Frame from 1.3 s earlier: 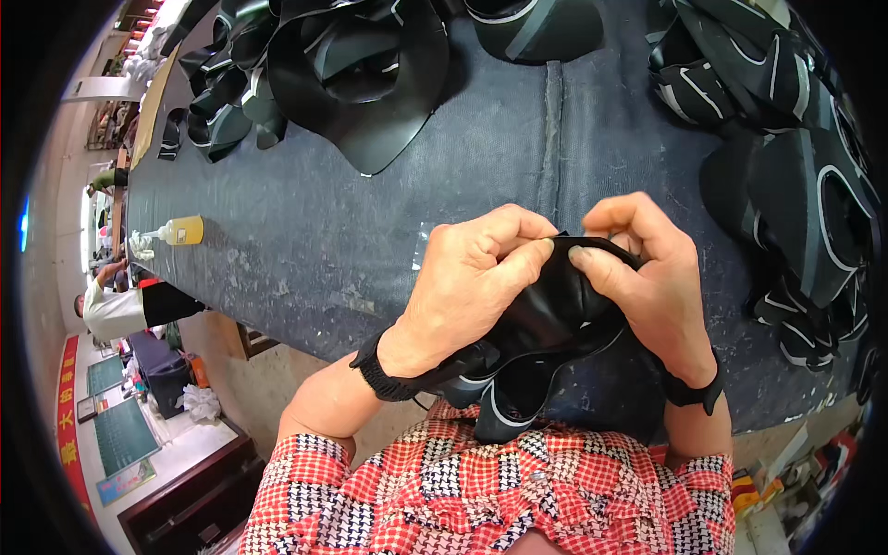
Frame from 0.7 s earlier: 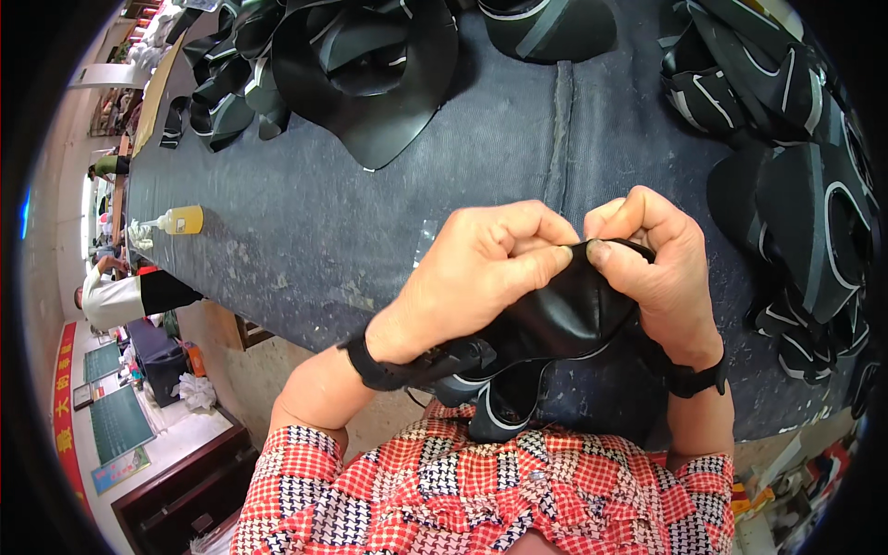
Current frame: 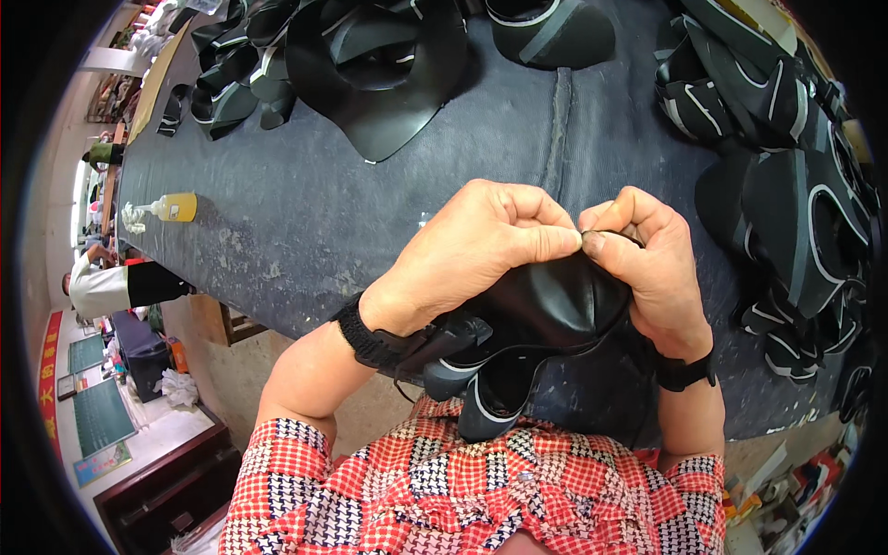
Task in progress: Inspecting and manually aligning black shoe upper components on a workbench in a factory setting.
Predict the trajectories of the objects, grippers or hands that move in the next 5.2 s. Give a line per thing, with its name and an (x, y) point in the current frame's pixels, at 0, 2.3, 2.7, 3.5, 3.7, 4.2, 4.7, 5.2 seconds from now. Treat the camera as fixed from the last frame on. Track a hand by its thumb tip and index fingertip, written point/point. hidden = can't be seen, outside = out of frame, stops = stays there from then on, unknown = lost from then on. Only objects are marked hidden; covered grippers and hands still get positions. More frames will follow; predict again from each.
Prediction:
black shoe upper with grey trim: (548, 305) (578, 380) (592, 376) (599, 369) (600, 368) (586, 333) (563, 321) (553, 328)
left hand: (570, 242)/(571, 241) (612, 391)/(601, 384) (614, 367)/(602, 364) (619, 346)/(608, 340) (620, 344)/(609, 339) (599, 309)/(599, 313) (560, 315)/(565, 316) (558, 303)/(559, 304)
right hand: (591, 237)/(598, 231) (622, 411)/(637, 387) (637, 389)/(646, 365) (638, 357)/(626, 326) (626, 361)/(622, 321) (645, 289)/(647, 239) (623, 302)/(612, 266) (616, 236)/(596, 260)

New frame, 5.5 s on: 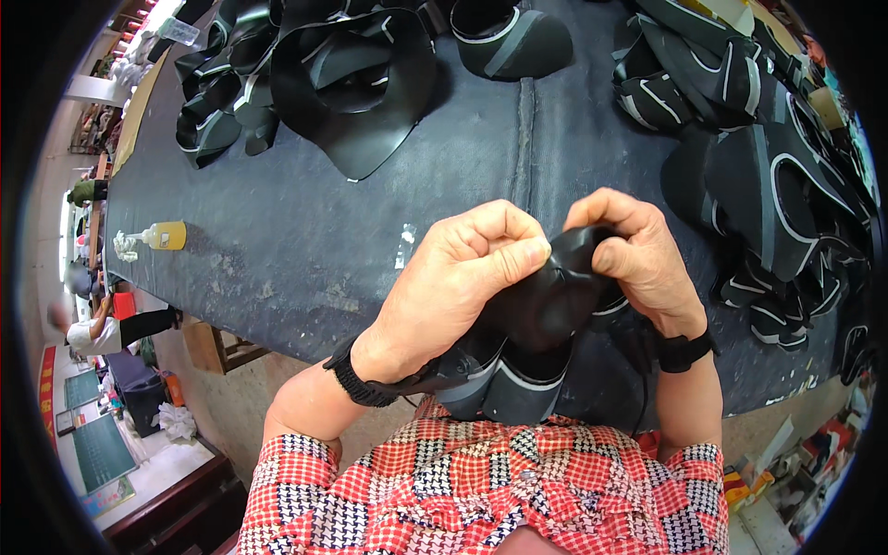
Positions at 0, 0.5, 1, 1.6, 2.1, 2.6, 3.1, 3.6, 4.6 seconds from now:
black shoe upper with grey trim: (544, 308) (445, 101) (375, 59) stops
black shoe upper with grey trim: (649, 92) (649, 92) (649, 92) (585, 124) (560, 201) (556, 286) (561, 299) (548, 306) (563, 312)
left hand: (543, 248)/(543, 253) (359, 8)/(364, 3) (453, 75)/(466, 70) (563, 218)/(607, 131) (631, 300)/(650, 240) (532, 278)/(555, 236) (554, 272)/(555, 258) (556, 246)/(558, 244) (551, 264)/(554, 253)
right hand: (582, 242)/(574, 234) (607, 205)/(605, 187) (698, 169)/(690, 154) (615, 236)/(627, 210) (610, 285)/(671, 197) (582, 279)/(577, 243) (596, 255)/(585, 252) (583, 259)/(581, 252) (586, 260)/(585, 251)

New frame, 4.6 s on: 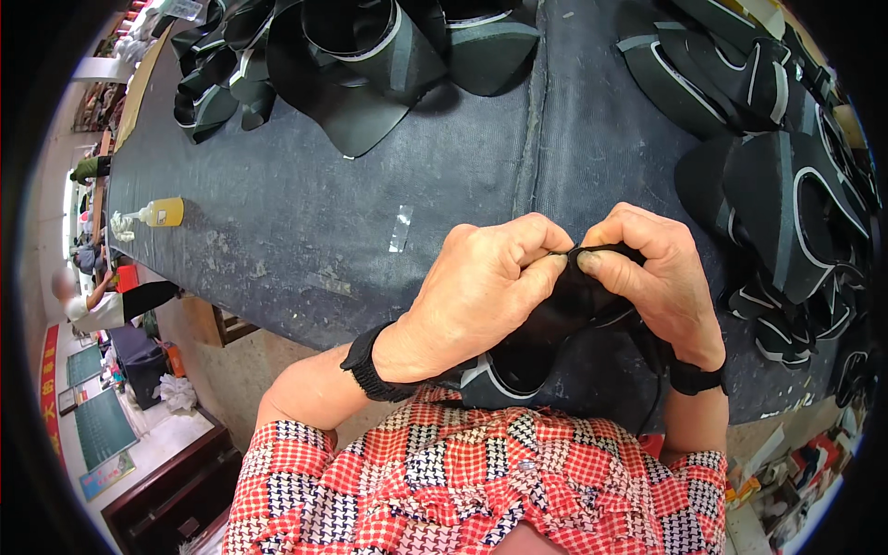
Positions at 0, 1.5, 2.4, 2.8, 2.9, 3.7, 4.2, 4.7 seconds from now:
black shoe upper with grey trim: (562, 308) (570, 281) (563, 284) (555, 278) (553, 279) (562, 281) (575, 285) (570, 289)
left hand: (551, 263)/(556, 250) (543, 232)/(550, 218) (554, 221)/(549, 229) (537, 251)/(551, 230) (540, 244)/(553, 229) (547, 243)/(548, 239) (555, 245)/(558, 230) (555, 230)/(549, 228)
right hand: (590, 261)/(589, 250) (584, 235)/(576, 220) (578, 226)/(568, 227) (579, 227)/(571, 228) (580, 227)/(572, 229) (585, 237)/(574, 232) (586, 236)/(576, 239) (580, 237)/(572, 234)

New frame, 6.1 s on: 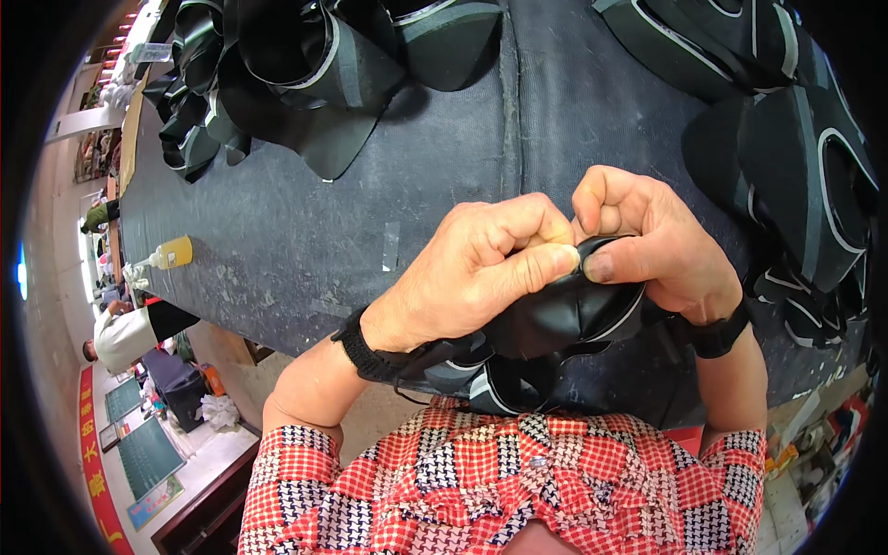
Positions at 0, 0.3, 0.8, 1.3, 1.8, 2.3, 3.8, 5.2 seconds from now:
black shoe upper with grey trim: (566, 308) (572, 309) (577, 330) (602, 374) (607, 324) (598, 335) (553, 62) (584, 65)
black shoe upper with grey trim: (728, 35) (728, 35) (728, 35) (728, 35) (728, 35) (728, 35) (728, 35) (527, 433)
left hand: (568, 256)/(557, 260) (568, 253)/(555, 261) (579, 271)/(562, 271) (602, 308)/(589, 311) (671, 258)/(661, 261) (634, 272)/(624, 281) (423, 31)/(420, 33) (543, 402)/(570, 331)
right hand: (594, 264)/(581, 227) (594, 256)/(583, 215) (600, 272)/(594, 244) (619, 327)/(621, 297) (694, 270)/(681, 179) (657, 288)/(649, 243) (777, 242)/(781, 223) (602, 424)/(578, 424)

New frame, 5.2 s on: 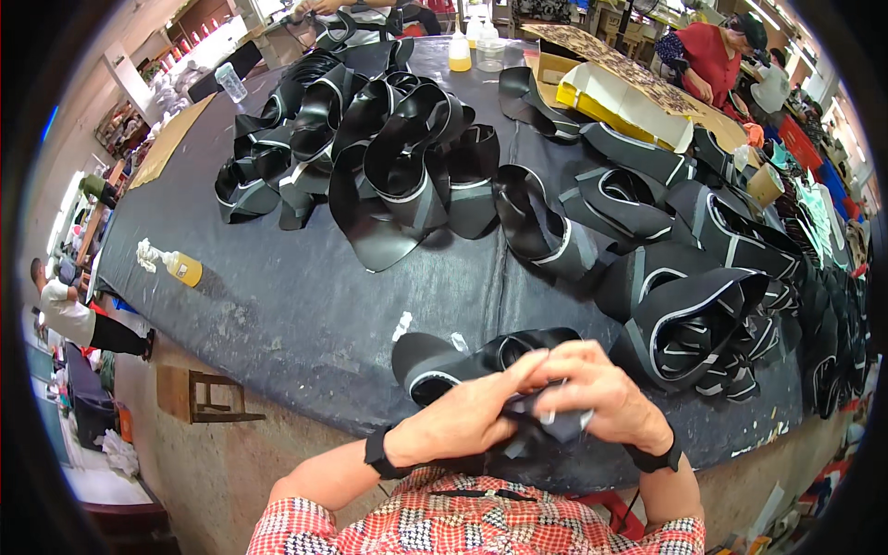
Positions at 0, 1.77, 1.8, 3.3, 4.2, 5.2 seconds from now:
black shoe upper with grey trim: (513, 388) (519, 370) (521, 370) (536, 399) (533, 398) (532, 388)
left hand: (514, 409)/(532, 344) (513, 334)/(534, 316) (518, 340)/(533, 324) (523, 339)/(526, 331) (516, 333)/(520, 325) (518, 325)/(518, 316)
right hand: (556, 412)/(542, 391) (566, 344)/(561, 329) (562, 347)/(555, 334) (542, 339)/(544, 329) (532, 330)/(538, 321) (534, 320)/(532, 316)

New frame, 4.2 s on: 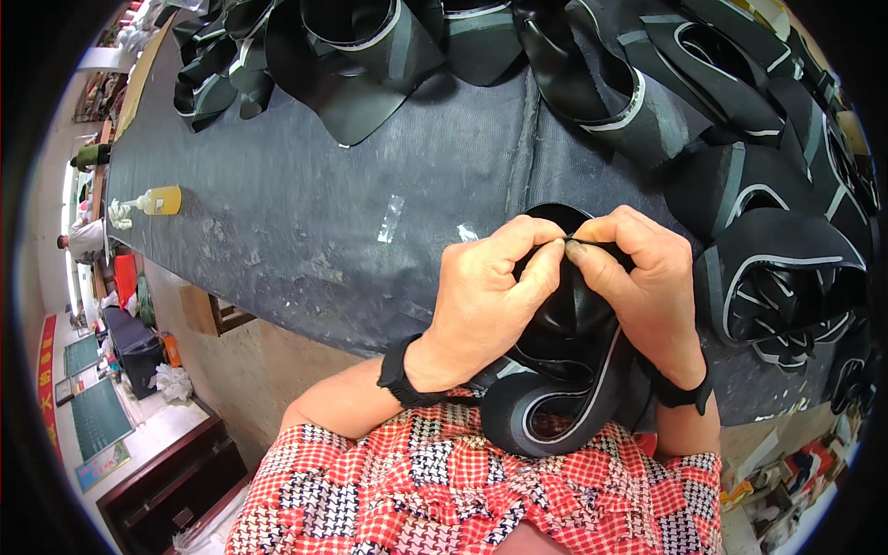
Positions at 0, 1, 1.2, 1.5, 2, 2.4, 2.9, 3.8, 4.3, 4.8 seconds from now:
black shoe upper with grey trim: (566, 347) (570, 337) (567, 343) (563, 345) (568, 343) (574, 324) (578, 337) (586, 341) (601, 346) (590, 46)
left hand: (551, 251)/(558, 237) (555, 245)/(557, 228) (554, 244)/(549, 225) (548, 255)/(547, 245) (549, 254)/(548, 256) (560, 245)/(561, 245) (570, 263)/(568, 265) (572, 273)/(567, 273) (574, 267)/(560, 266) outside
right hand: (578, 251)/(589, 237) (584, 240)/(579, 229) (581, 243)/(573, 232) (578, 252)/(563, 244) (587, 266)/(580, 240) (589, 258)/(580, 232) (592, 276)/(578, 241) (590, 279)/(579, 247) (601, 276)/(593, 248) (748, 208)/(758, 182)

